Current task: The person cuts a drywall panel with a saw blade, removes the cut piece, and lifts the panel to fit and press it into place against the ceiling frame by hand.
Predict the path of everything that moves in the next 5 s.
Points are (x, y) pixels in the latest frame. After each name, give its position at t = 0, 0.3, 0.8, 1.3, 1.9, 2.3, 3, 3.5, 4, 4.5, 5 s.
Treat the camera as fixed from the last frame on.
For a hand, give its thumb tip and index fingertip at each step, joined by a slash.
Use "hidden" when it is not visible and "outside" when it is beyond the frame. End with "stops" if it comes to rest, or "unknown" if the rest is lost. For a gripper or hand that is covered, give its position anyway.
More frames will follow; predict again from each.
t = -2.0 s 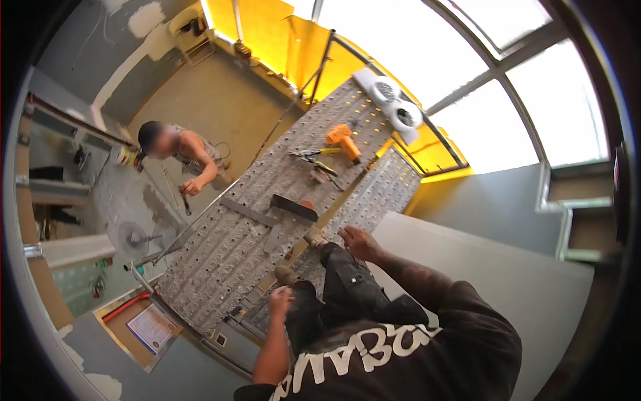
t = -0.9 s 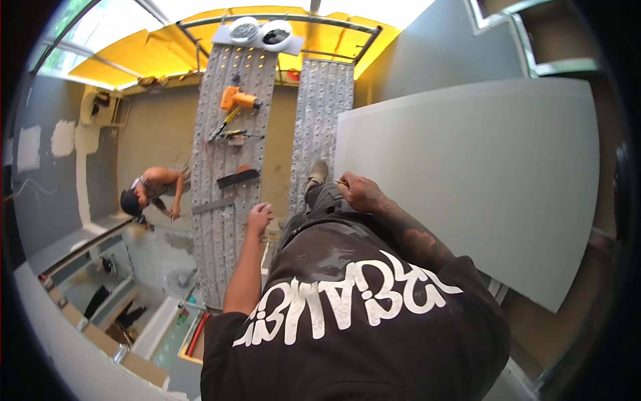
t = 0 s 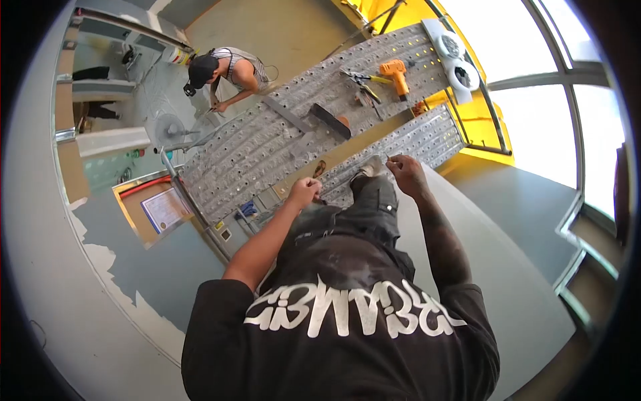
orange hacksaw blade: hidden hidden (327, 84) (397, 134) (515, 263) (504, 392) outside hidden outside outside outside
short yellow pencil: (390, 159) (356, 118) (343, 112) (343, 112) hidden hidden hidden hidden hidden hidden hidden
left hand: (319, 184)/(320, 186) (303, 150)/(300, 153) (306, 111)/(304, 114) (342, 161)/(342, 165) (512, 189)/(524, 171) (520, 330)/(525, 333) outside outside stops
right hand: (389, 163)/(390, 162) (357, 121)/(359, 121) (349, 133)/(343, 123) (390, 136)/(388, 116) (518, 267)/(529, 265) (484, 379)/(488, 380) (473, 398)/outside (486, 399)/outside (486, 386)/outside (478, 387)/outside (485, 394)/outside

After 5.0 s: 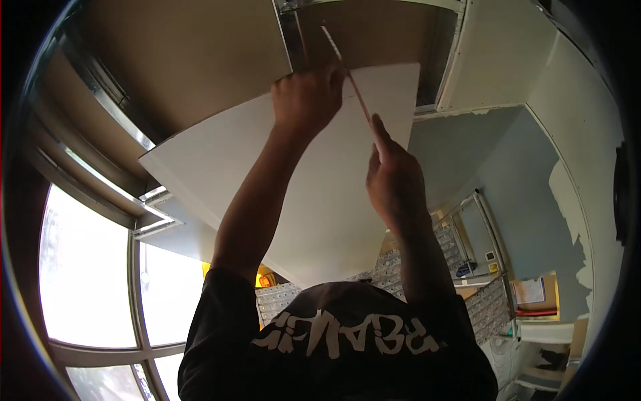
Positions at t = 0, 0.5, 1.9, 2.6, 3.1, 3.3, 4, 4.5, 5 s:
orange hacksaw blade: (354, 84) (360, 102) (351, 73) (371, 126) (372, 127) (356, 95) (345, 99) stops
left hand: (342, 72)/(332, 78) (338, 72)/(332, 75) (347, 78)/(339, 82) (342, 73)/(335, 76) (341, 72)/(332, 79) (344, 74)/(335, 80) (332, 82)/(328, 77) (334, 85)/(331, 81) (336, 90)/(333, 81)
right hand: (374, 150)/(377, 117) (387, 179)/(386, 136) (369, 134)/(372, 97) (391, 204)/(395, 166) (397, 204)/(395, 165) (381, 147)/(378, 114) (369, 129)/(362, 107) (366, 130)/(361, 111) (368, 134)/(362, 113)

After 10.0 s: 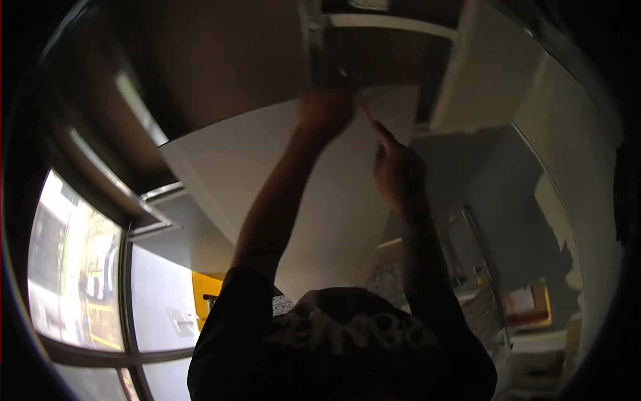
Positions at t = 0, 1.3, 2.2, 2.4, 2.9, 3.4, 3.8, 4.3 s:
orange hacksaw blade: (366, 109) (369, 112) (376, 116) (378, 120) (385, 129) (379, 123) (403, 163) (403, 248)
left hand: (349, 99)/(345, 93) (355, 99)/(349, 96) (351, 85)/(348, 85) (350, 84)/(346, 86) (354, 84)/(348, 85) (356, 89)/(352, 86) (350, 84)/(346, 83) (338, 81)/(338, 75)
right hand: (380, 148)/(376, 122) (387, 151)/(382, 129) (399, 158)/(394, 137) (405, 171)/(400, 148) (410, 179)/(405, 154) (393, 161)/(391, 140) (438, 224)/(436, 199) (423, 295)/(425, 280)

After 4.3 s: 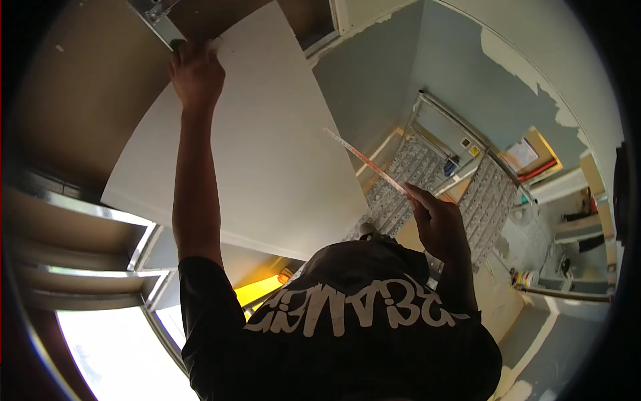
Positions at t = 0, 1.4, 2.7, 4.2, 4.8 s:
orange hacksaw blade: (369, 162) (275, 59) (389, 166) (430, 291) (419, 294)
left hand: (212, 48)/(209, 43) (226, 46)/(226, 44) (195, 61)/(182, 53) (351, 249)/(352, 245) (336, 252)/(335, 248)
right hand: (417, 199)/(410, 183) (344, 120)/(326, 90) (394, 210)/(397, 189) (422, 284)/(417, 288) (404, 298)/(408, 295)

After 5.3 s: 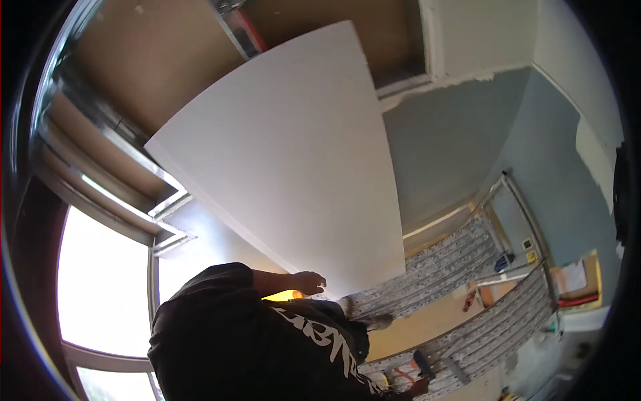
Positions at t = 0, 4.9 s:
orange hacksaw blade: (406, 376) (459, 355)
left hand: (322, 292)/(323, 287) (363, 47)/(351, 32)
right hand: (425, 373)/(424, 373) (421, 366)/(431, 362)

